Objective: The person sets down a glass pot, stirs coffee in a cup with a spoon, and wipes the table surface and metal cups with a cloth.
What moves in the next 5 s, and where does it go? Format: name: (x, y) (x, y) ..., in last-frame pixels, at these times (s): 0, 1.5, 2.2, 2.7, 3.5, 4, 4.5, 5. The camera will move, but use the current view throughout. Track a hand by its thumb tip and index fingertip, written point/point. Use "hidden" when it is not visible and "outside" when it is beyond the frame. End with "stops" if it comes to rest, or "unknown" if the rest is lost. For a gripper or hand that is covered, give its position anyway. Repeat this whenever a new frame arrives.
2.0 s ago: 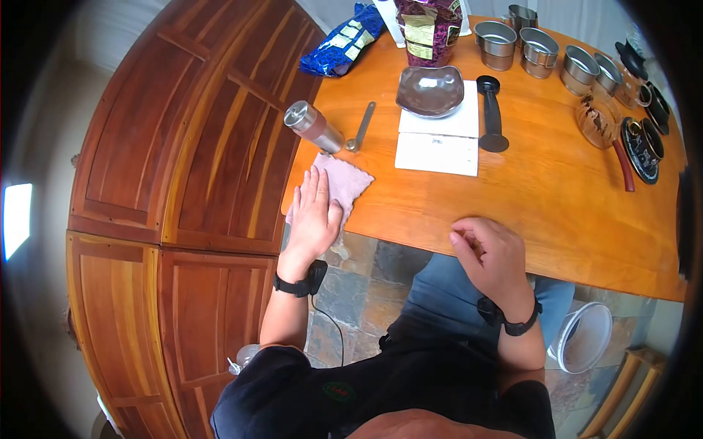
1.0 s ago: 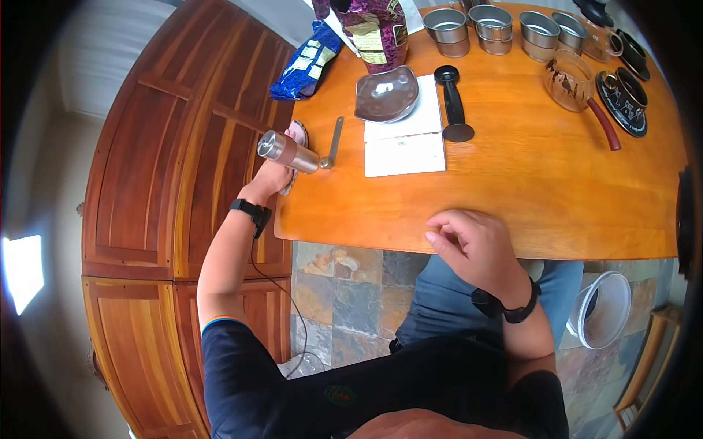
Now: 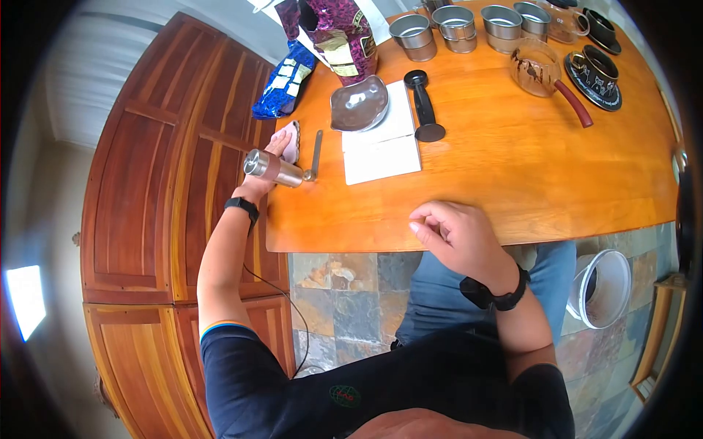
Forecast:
pink cloth: (288, 144) (486, 209) (632, 204) (643, 191) (639, 130) (623, 158) (569, 176) (568, 173)
left hand: (285, 164)/(291, 138) (510, 242)/(519, 216) (483, 186)/(484, 176) (497, 198)/(497, 185) (501, 203)/(500, 188) (498, 206)/(496, 190) (504, 230)/(504, 217) (502, 204)/(502, 187)
right hand: (417, 228)/(421, 223) (520, 245)/(523, 233) (637, 227)/(649, 202) (648, 207)/(656, 186) (642, 137)/(647, 146) (628, 179)/(629, 157) (581, 198)/(578, 168) (583, 195)/(588, 164)

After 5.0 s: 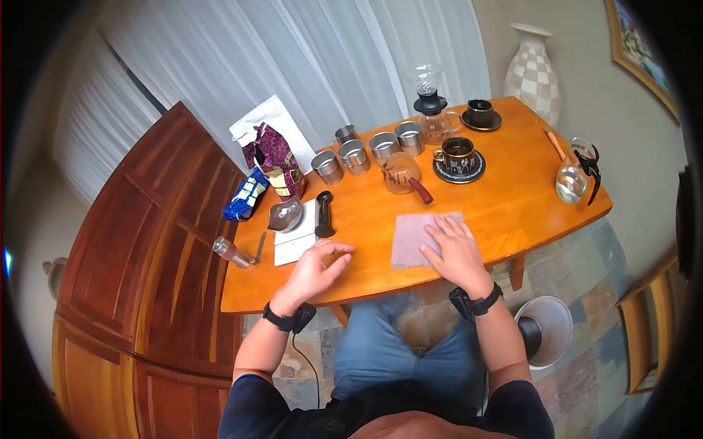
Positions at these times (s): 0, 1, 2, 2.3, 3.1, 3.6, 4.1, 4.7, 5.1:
pink cloth: (424, 239) (424, 237) (424, 237) (424, 237) (432, 275) (406, 334) (410, 327) (415, 320) (417, 316)
steel cup with folding handle: (327, 167) (329, 169) (314, 159) (312, 184) (390, 332) (388, 342) (404, 337) stops
left hand: (347, 259)/(349, 251) (328, 167)/(313, 143) (334, 161)/(308, 146) (324, 189)/(305, 165) (366, 320)/(387, 315) (378, 327)/(381, 319) (397, 332)/(390, 313) (396, 326)/(390, 310) (391, 327)/(391, 311)
right hand: (425, 248)/(431, 226) (436, 243)/(444, 222) (437, 242)/(447, 221) (430, 249)/(434, 227) (442, 298)/(429, 276) (399, 337)/(400, 326) unknown

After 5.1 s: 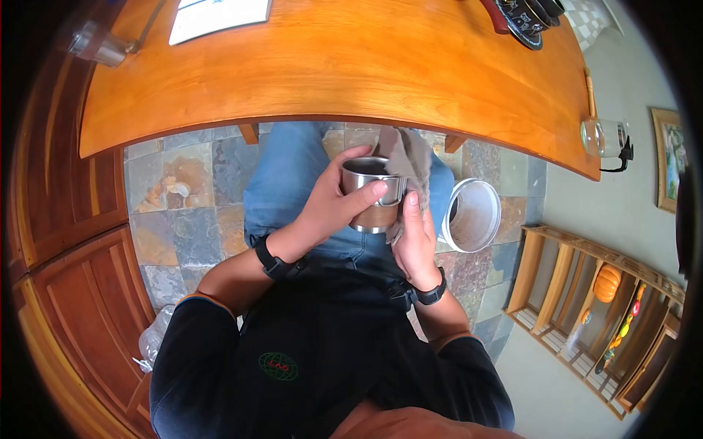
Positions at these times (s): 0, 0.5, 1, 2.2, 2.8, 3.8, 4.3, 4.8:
pink cloth: (406, 170) (403, 181) (394, 182) (398, 137) (398, 129) (349, 146) (336, 167) (541, 179)
steel cup with folding handle: (372, 193) (371, 186) (377, 185) (380, 192) (361, 183) (328, 169) (284, 181) (238, 224)
left hand: (376, 183)/(366, 149) (385, 201)/(369, 147) (387, 217)/(363, 147) (390, 219)/(363, 153) (386, 209)/(342, 144) (336, 161)/(325, 138) (259, 142)/(303, 163) (187, 240)/(268, 180)
right hand: (412, 194)/(404, 162) (419, 197)/(405, 168) (418, 197)/(401, 168) (421, 167)/(398, 159) (418, 161)/(403, 150) (367, 137)/(341, 133) (354, 134)/(323, 139) (601, 208)/(572, 154)

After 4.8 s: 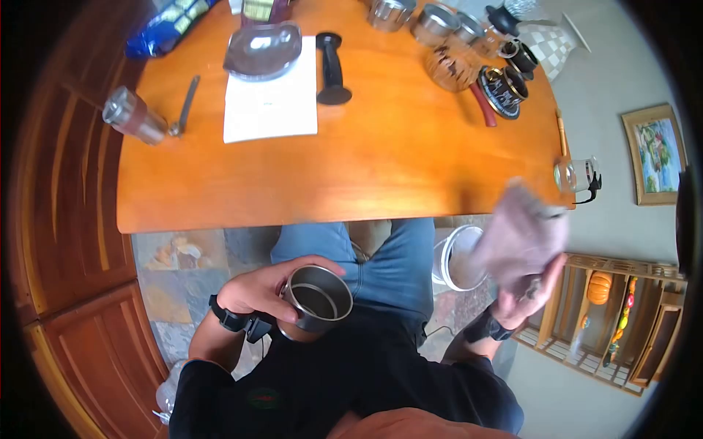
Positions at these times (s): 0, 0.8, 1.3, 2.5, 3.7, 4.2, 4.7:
pink cloth: (518, 239) (457, 159) (459, 163) (459, 163) (459, 163) (459, 163) (455, 183)
steel cup with folding handle: (314, 302) (386, 71) outside (339, 3) stops
steel cup with folding handle: (390, 12) (390, 12) (390, 12) (390, 12) outside (382, 175) (395, 152)
left hand: (295, 322)/(338, 270) (428, 101)/(382, 11) outside (356, 11)/outside outside (389, 167)/(374, 134) (383, 132)/(398, 126)
right hand: (560, 256)/(540, 220) (459, 176)/(464, 153) (470, 181)/(472, 160) (475, 180)/(475, 166) (477, 180)/(477, 170) (468, 188)/(476, 166) (452, 224)/(468, 185)

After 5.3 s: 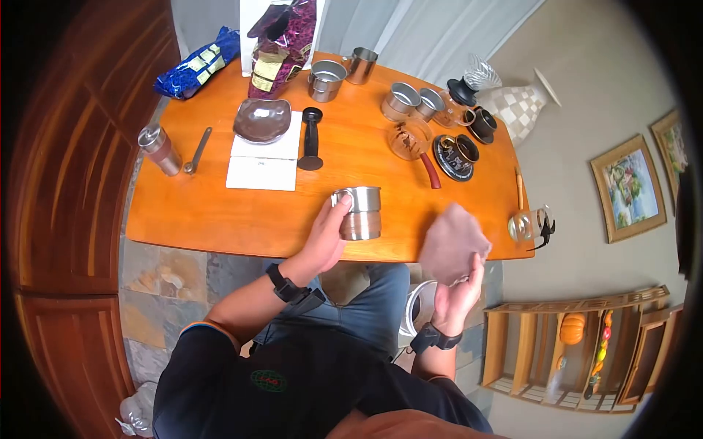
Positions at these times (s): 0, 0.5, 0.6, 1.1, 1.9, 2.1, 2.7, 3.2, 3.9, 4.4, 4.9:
pink cloth: (453, 246) (385, 217) (390, 213) (400, 214) (396, 211) (392, 219) (392, 218) (387, 219) (381, 215) stops
steel cup with folding handle: (358, 213) (360, 218) (366, 222) (371, 226) (371, 228) (368, 224) (368, 224) (364, 221) stops
left hand: (343, 196)/(356, 190) (369, 222)/(357, 189) (372, 227)/(360, 189) (344, 205)/(362, 194) (362, 218)/(364, 199) (367, 224)/(363, 200) (378, 233)/(361, 196) (367, 228)/(359, 205) (370, 229)/(357, 204) (369, 228)/(362, 207) (373, 233)/(361, 202)
right hand: (474, 253)/(465, 237) (370, 245)/(394, 210) (379, 240)/(399, 206) (382, 242)/(407, 212) (382, 243)/(406, 215) (378, 247)/(406, 220) (379, 245)/(403, 217) (376, 246)/(400, 215) (377, 246)/(396, 215) (378, 247)/(397, 214) (380, 251)/(395, 219)

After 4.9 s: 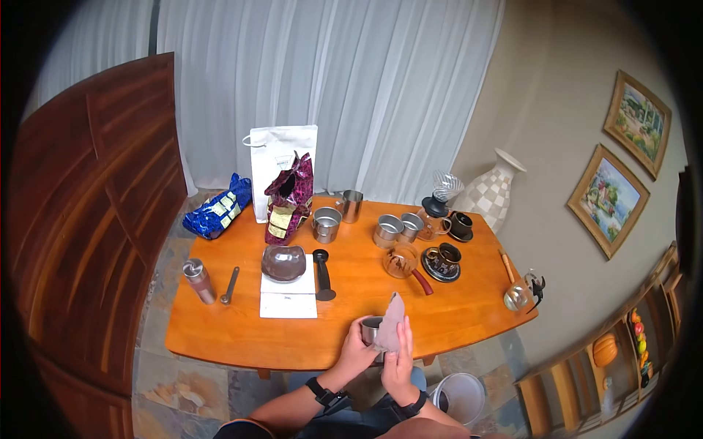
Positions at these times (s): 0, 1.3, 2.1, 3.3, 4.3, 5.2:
pink cloth: (389, 326) (395, 326) (402, 322) (461, 317) (469, 310) (469, 310)
steel cup with folding handle: (373, 334) (376, 334) (375, 332) (377, 331) (363, 225) hidden
left hand: (385, 340)/(371, 318) (384, 335)/(371, 315) (386, 336)/(368, 311) (388, 335)/(356, 308) (372, 230)/(354, 203) (401, 226)/(383, 206)
right hand: (392, 349)/(399, 323) (396, 348)/(402, 324) (406, 337)/(403, 318) (453, 325)/(453, 313) (466, 311)/(470, 302) (466, 311)/(471, 303)

